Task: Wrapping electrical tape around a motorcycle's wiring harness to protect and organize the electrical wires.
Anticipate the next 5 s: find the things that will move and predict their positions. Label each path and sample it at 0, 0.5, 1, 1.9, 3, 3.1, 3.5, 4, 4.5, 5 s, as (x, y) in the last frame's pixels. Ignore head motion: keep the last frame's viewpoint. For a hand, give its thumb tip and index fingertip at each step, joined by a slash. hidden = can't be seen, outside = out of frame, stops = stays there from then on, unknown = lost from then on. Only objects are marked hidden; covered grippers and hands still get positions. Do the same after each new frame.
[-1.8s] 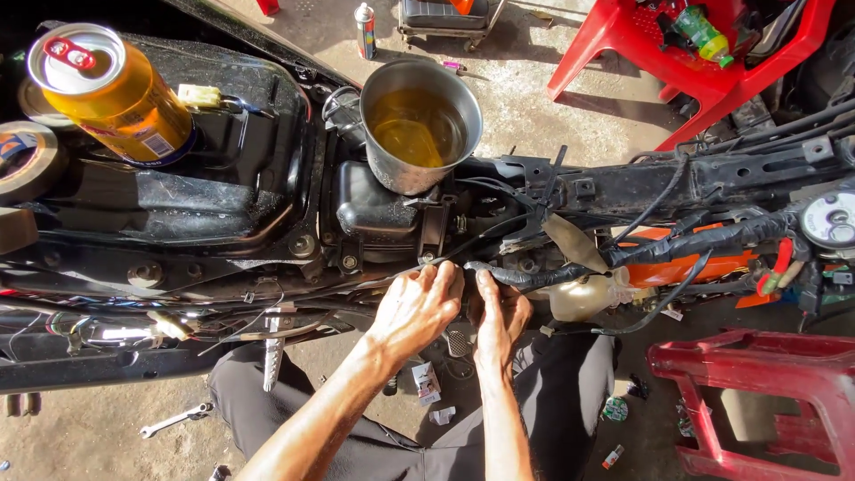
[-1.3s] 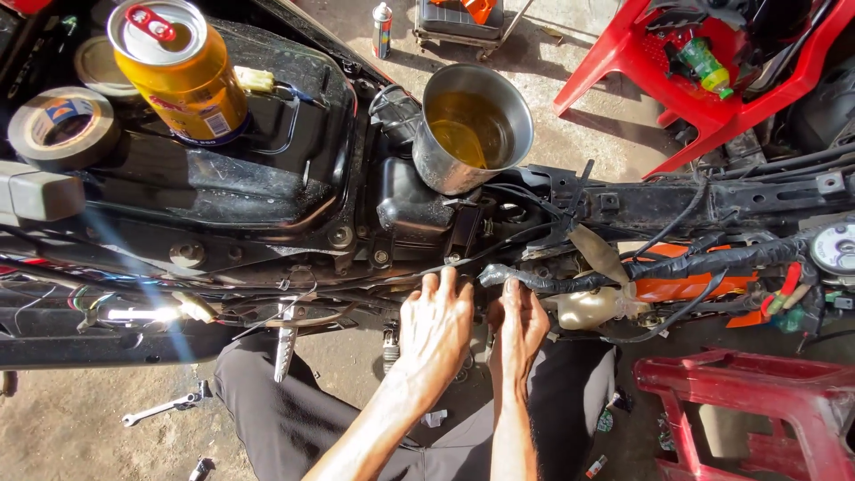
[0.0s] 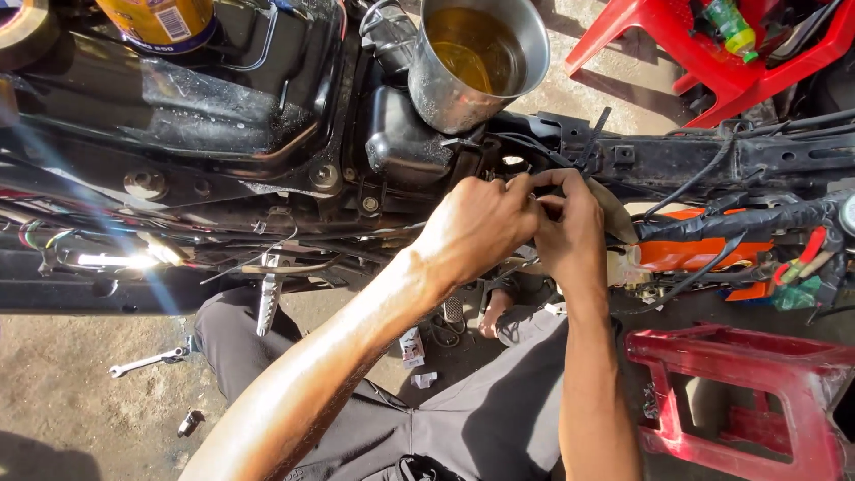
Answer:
tape-wrapped wiring harness: (661, 230) (668, 227) (662, 219) (675, 223) (675, 235) (675, 236) (678, 230) (672, 232) (680, 234) (673, 237)
left hand: (515, 214)/(513, 219) (511, 214)/(500, 214) (471, 250)/(485, 226) (491, 229)/(498, 221) (500, 237)/(496, 216) (520, 224)/(495, 225) (539, 157)/(529, 175) (499, 214)/(505, 232) (490, 235)/(522, 194) (509, 227)/(498, 230)
right hand: (529, 200)/(531, 185) (532, 195)/(544, 185) (540, 201)/(544, 191) (546, 195)/(555, 175) (553, 208)/(560, 179) (547, 209)/(560, 180) (552, 202)/(564, 172) (550, 204)/(562, 171) (536, 229)/(563, 167) (533, 223)/(565, 166)

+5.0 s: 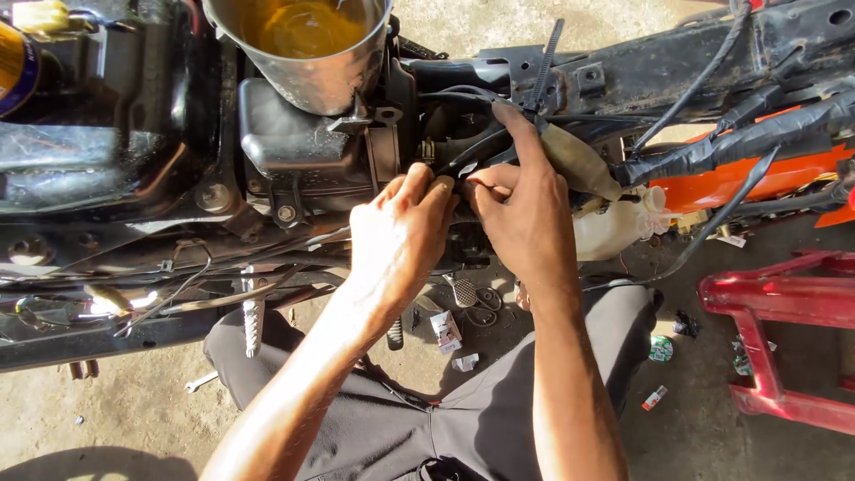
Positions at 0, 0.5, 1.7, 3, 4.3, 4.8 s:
tape-wrapped wiring harness: (661, 164) (663, 160) (621, 164) (636, 150) stops
left hand: (452, 196)/(442, 203) (433, 184)/(442, 178) (426, 227)/(433, 215) (434, 214)/(440, 196) (436, 195)/(442, 199) (437, 199)/(443, 195)
right hand: (476, 186)/(497, 105) (465, 202)/(483, 107) (440, 188)/(480, 114) (478, 170)/(493, 148) (482, 164)/(499, 140) (483, 163)/(499, 139)

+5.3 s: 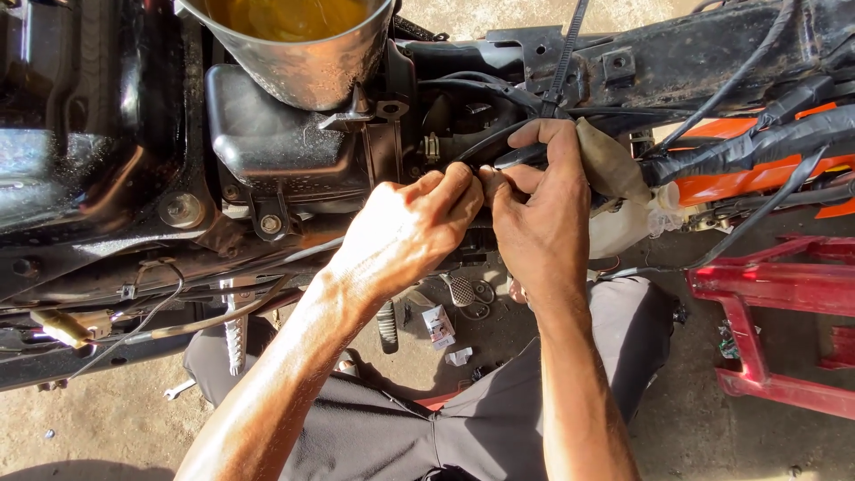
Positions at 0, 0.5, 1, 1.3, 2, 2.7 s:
left hand: (454, 201)/(461, 195) (448, 209)/(454, 202) (451, 208)/(455, 198) (454, 204)/(461, 193) (450, 221)/(461, 199) (439, 193)/(447, 191)
right hand: (498, 165)/(517, 137) (495, 171)/(514, 135) (465, 206)/(495, 150) (467, 199)/(495, 158) (465, 202)/(489, 150) (474, 204)/(488, 168)

